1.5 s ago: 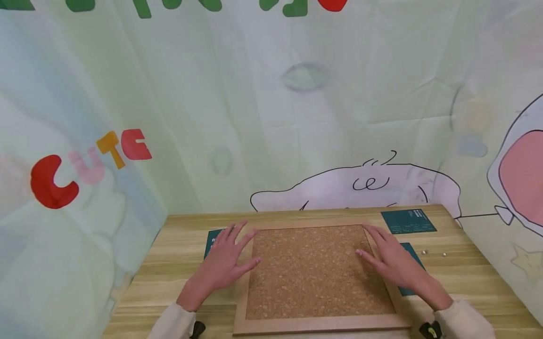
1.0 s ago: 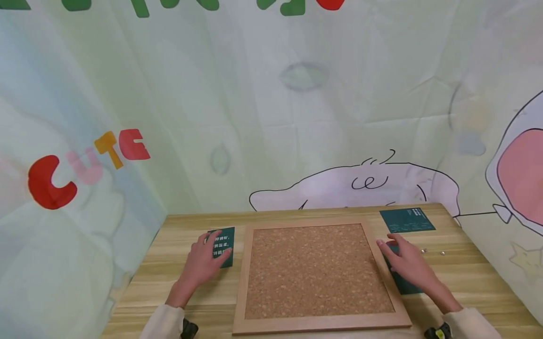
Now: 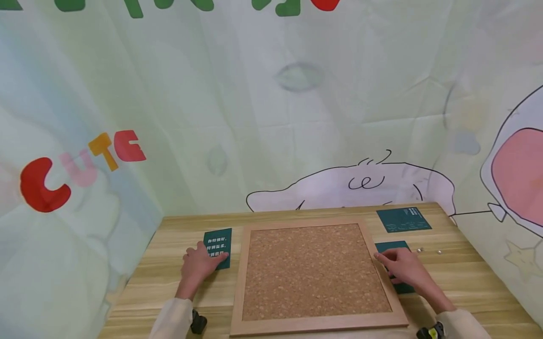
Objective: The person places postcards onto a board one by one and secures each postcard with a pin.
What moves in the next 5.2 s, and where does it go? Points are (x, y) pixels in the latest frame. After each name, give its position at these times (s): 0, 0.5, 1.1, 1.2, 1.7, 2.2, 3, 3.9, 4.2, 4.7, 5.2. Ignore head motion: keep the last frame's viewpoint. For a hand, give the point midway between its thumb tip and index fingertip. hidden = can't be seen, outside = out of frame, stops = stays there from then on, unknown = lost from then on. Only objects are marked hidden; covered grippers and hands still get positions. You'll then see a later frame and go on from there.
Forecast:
teal postcard with three lines of small white text: (217, 249) (218, 250) (218, 253) (218, 254) (216, 250) (235, 243) (264, 250) (265, 251) stops
left hand: (204, 249) (204, 250) (204, 249) (203, 248) (204, 244) (224, 236) (252, 242) (255, 246) stops

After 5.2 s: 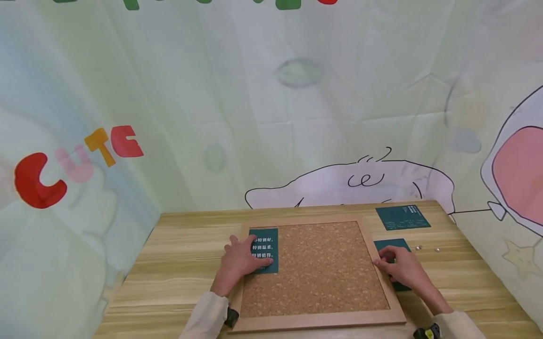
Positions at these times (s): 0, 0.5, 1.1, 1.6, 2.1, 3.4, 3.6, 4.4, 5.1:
small silver pin: (418, 248) (418, 248) (418, 248) hidden hidden (411, 241) (407, 239) (384, 226) (353, 216)
right hand: (364, 257) (382, 243) (401, 244) (403, 248) (405, 249) (399, 240) (395, 238) (371, 225) (341, 216)

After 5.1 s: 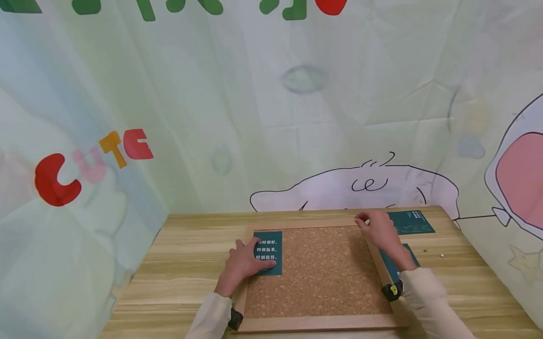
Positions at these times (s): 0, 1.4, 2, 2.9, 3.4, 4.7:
small silver pin: (356, 219) (293, 226) (280, 232) stops
right hand: (344, 219) (282, 227) (269, 233) (269, 234) (270, 235) (282, 231)

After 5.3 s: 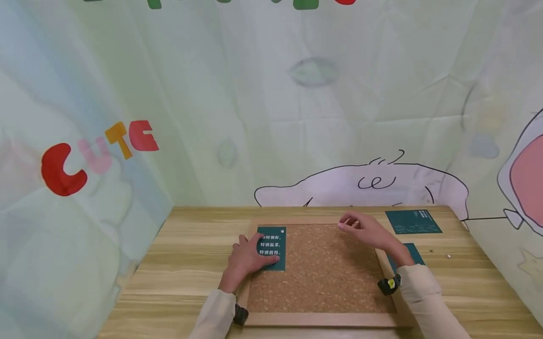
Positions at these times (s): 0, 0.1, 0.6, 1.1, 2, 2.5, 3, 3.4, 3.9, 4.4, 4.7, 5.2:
teal postcard with large white text 你是人间四月天: (407, 258) (407, 258) (407, 258) (407, 258) (411, 267) (409, 265) (410, 264) (411, 263) (415, 254) (401, 237) (382, 231) (348, 232)
right hand: (327, 224) (336, 226) (383, 247) (400, 258) (398, 262) (396, 265) (397, 258) (394, 252) (401, 243) (386, 227) (368, 222) (336, 224)

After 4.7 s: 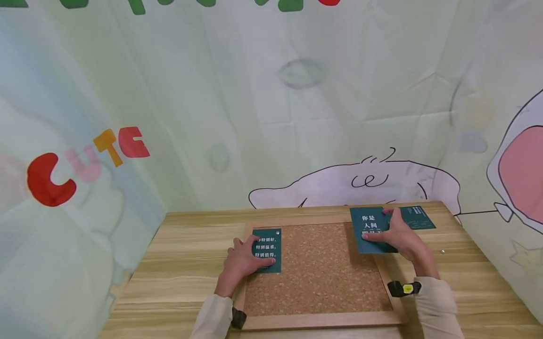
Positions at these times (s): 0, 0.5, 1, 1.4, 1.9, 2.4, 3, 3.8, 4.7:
teal postcard with large white text 你是人间四月天: (373, 230) (341, 231) (320, 241) (311, 246) (310, 249) stops
left hand: (256, 247) (256, 247) (256, 247) (256, 247) (256, 247) (256, 247) (256, 247) (256, 245) (277, 236)
right hand: (363, 221) (330, 224) (309, 232) (302, 237) (301, 239) (299, 243) stops

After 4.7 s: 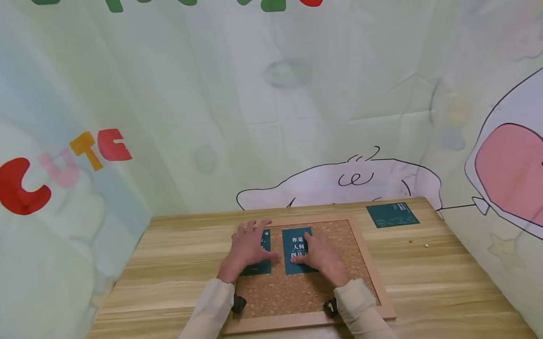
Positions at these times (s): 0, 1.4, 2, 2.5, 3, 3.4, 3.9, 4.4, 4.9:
left hand: (266, 237) (282, 248) unknown
right hand: (288, 246) (289, 245) (289, 244) (290, 239) (317, 232) (354, 232) (397, 235) (398, 242) (397, 244)

